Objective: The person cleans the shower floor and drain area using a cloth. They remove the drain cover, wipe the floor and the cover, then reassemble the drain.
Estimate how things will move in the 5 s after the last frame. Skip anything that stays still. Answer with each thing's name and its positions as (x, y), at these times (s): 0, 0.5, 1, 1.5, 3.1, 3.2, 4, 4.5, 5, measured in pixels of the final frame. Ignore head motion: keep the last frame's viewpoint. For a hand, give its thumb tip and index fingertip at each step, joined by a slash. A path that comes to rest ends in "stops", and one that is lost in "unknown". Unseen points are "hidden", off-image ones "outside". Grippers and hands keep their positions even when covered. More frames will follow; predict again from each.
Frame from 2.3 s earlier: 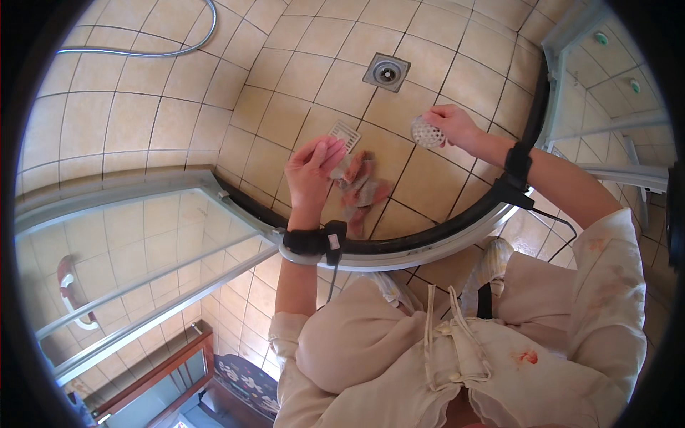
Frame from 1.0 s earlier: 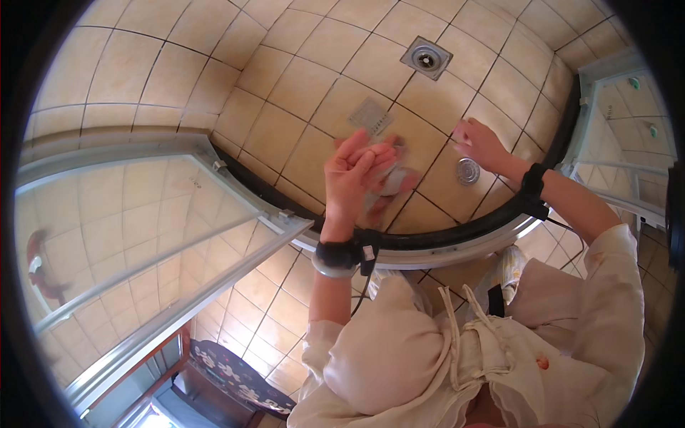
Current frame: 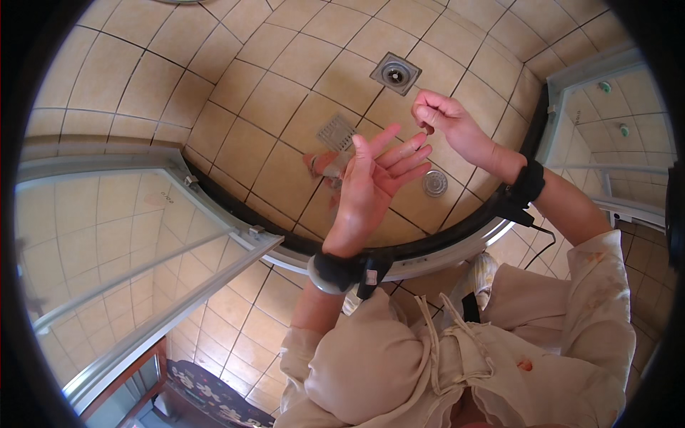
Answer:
left hand: (350, 135)/(402, 126) (337, 141)/(394, 123) (332, 147)/(373, 130) (334, 152)/(367, 137) (337, 167)/(354, 158) (337, 167)/(354, 159) (378, 112)/(365, 99) (375, 104)/(369, 97) (388, 101)/(398, 103)
right hand: (417, 110)/(423, 121) (428, 94)/(442, 114) (431, 96)/(427, 105) (432, 103)/(437, 103) (440, 68)/(425, 74) (440, 66)/(424, 73) (416, 40)/(381, 74) (436, 30)/(391, 65) (431, 42)/(393, 81)

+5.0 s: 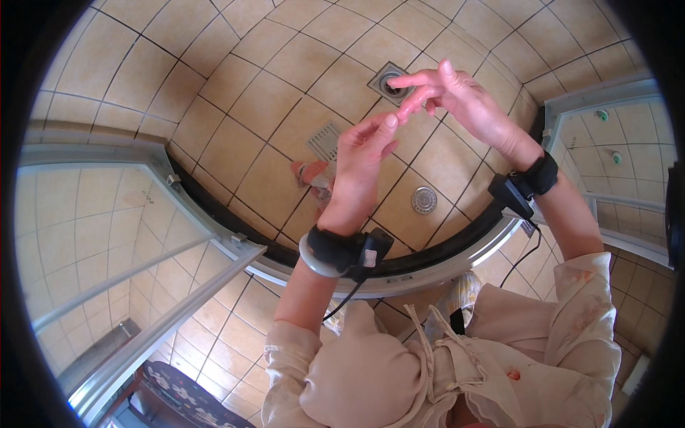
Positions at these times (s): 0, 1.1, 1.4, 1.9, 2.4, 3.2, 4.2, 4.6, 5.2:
left hand: (390, 116)/(399, 118) (367, 133)/(362, 148) (360, 139)/(353, 153) (373, 149)/(380, 156) (379, 154)/(374, 130) (396, 167)/(384, 142) (392, 173)/(357, 137) (391, 178)/(363, 140) (443, 147)/(446, 128)
right hand: (445, 60)/(399, 96) (429, 80)/(405, 110) (429, 77)/(403, 112) (425, 82)/(401, 114) (416, 97)/(400, 118) (400, 136)/(391, 137) (397, 158)/(384, 139) (397, 145)/(399, 143) (535, 256)/(535, 256)

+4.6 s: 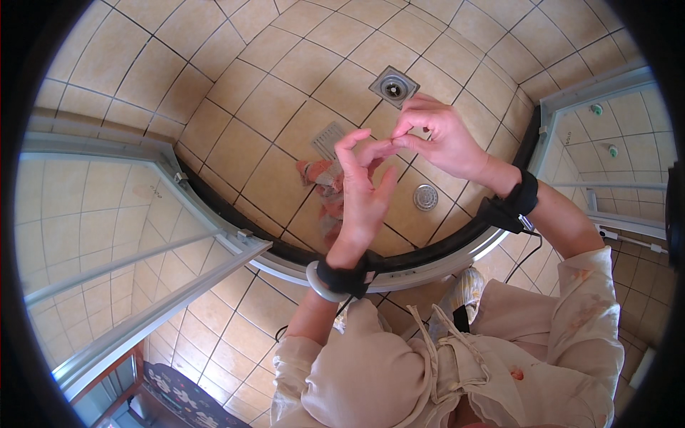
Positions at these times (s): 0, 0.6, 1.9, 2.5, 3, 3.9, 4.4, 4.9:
left hand: (394, 168)/(368, 131) (442, 139)/(445, 121) (572, 186)/(555, 165) (560, 170)/(550, 161) (572, 181)/(567, 177) (562, 171)/(559, 165) (556, 170)/(553, 159) (509, 190)/(523, 147)
right hand: (399, 136)/(401, 134) (537, 248)/(536, 249) (592, 383)/(589, 385) (576, 409)/(573, 412) (569, 401)/(567, 406) (572, 408)/(573, 405) (594, 364)/(593, 364) (526, 278)/(527, 277)

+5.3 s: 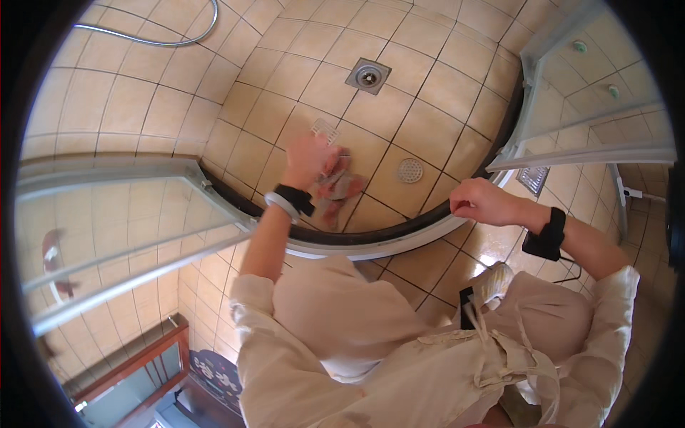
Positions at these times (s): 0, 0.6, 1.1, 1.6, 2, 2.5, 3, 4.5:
round perforated metal drain strainer: (410, 170) (410, 170) (402, 146) (375, 117) (395, 86) (380, 74) (369, 75) (288, 16)
pink and grey striped cloth: (338, 187) (342, 166) (297, 161) (362, 98) (380, 87) (367, 96) (352, 99) (296, 55)
left hand: (335, 150)/(321, 147) (334, 160)/(338, 151) (293, 168)/(307, 142) (365, 96)/(366, 88) (392, 90)/(378, 75) (349, 56)/(374, 51) (367, 63)/(368, 59) (305, 24)/(286, 10)
right hand: (459, 214)/(459, 210) (423, 174)/(428, 151) (405, 145)/(405, 138) (380, 100)/(370, 98) (402, 81)/(398, 83) (397, 76)/(393, 78) (385, 75)/(386, 80) (320, 17)/(323, 25)

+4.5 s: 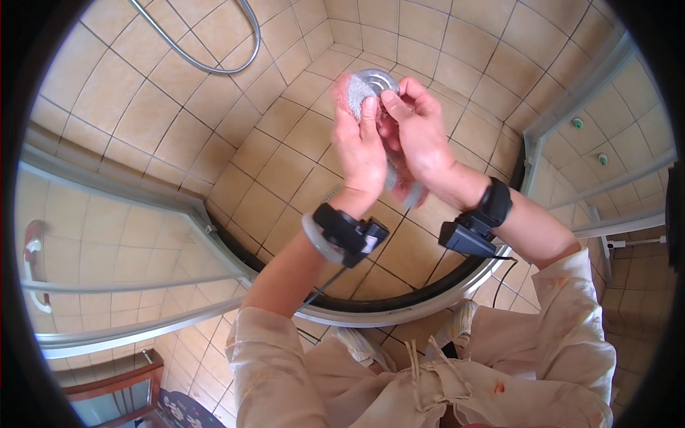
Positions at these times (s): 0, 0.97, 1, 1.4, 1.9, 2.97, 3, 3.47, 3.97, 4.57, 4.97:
round perforated metal drain strainer: (376, 90) (416, 103) (419, 100) (395, 128) (410, 121) (393, 121) (392, 120) (358, 158) (334, 186) (348, 235) (346, 235)
pink and grey striped cloth: (381, 134) (400, 148) (392, 144) (369, 125) (425, 177) (365, 116) (365, 119) (389, 113) (432, 160) (398, 131) (385, 144)
left hand: (372, 97)/(351, 76) (396, 106)/(390, 106) (391, 107)/(385, 104) (362, 101)/(374, 97) (419, 141)/(398, 98) (352, 108)/(392, 101) (354, 110)/(392, 104) (342, 108)/(377, 108) (339, 175)/(345, 178) (356, 236)/(357, 233) (354, 237)/(355, 235)
right hand: (386, 93)/(386, 102) (426, 110)/(422, 116) (429, 107)/(424, 113) (406, 121)/(395, 121) (415, 118)/(412, 123) (379, 152)/(383, 141) (379, 144)/(383, 134) (378, 141)/(380, 126) (431, 134)/(431, 135) (401, 151)/(396, 134) (388, 149)/(377, 144)

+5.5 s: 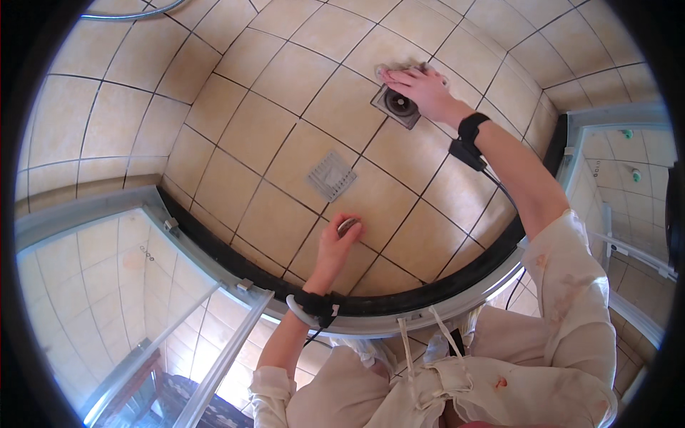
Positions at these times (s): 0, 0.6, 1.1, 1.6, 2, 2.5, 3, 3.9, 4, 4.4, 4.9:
round perforated metal drain strainer: (348, 226) (343, 228) (349, 225) (290, 214) (314, 222) (314, 225) (316, 232) stops
pink and grey striped cloth: (410, 74) (436, 112) (386, 188) (370, 256) (416, 132) (391, 232) (413, 117) (460, 92) (453, 116) (436, 80) (440, 68)
left hand: (358, 224)/(357, 220) (354, 225)/(355, 221) (358, 225)/(358, 221) (288, 200)/(293, 199) (318, 221)/(311, 210) (316, 222)/(303, 201) (414, 184)/(356, 119) (414, 87)/(401, 109) (366, 63)/(433, 107) (376, 31)/(416, 42) (448, 69)/(474, 76)
right hand: (413, 95)/(397, 85) (434, 121)/(429, 118) (392, 208)/(376, 202) (378, 278)/(356, 272) (416, 160)/(404, 139) (411, 230)/(393, 222) (433, 123)/(404, 73) (481, 90)/(467, 55) (474, 112)/(462, 88) (484, 102)/(484, 55) (508, 20)/outside

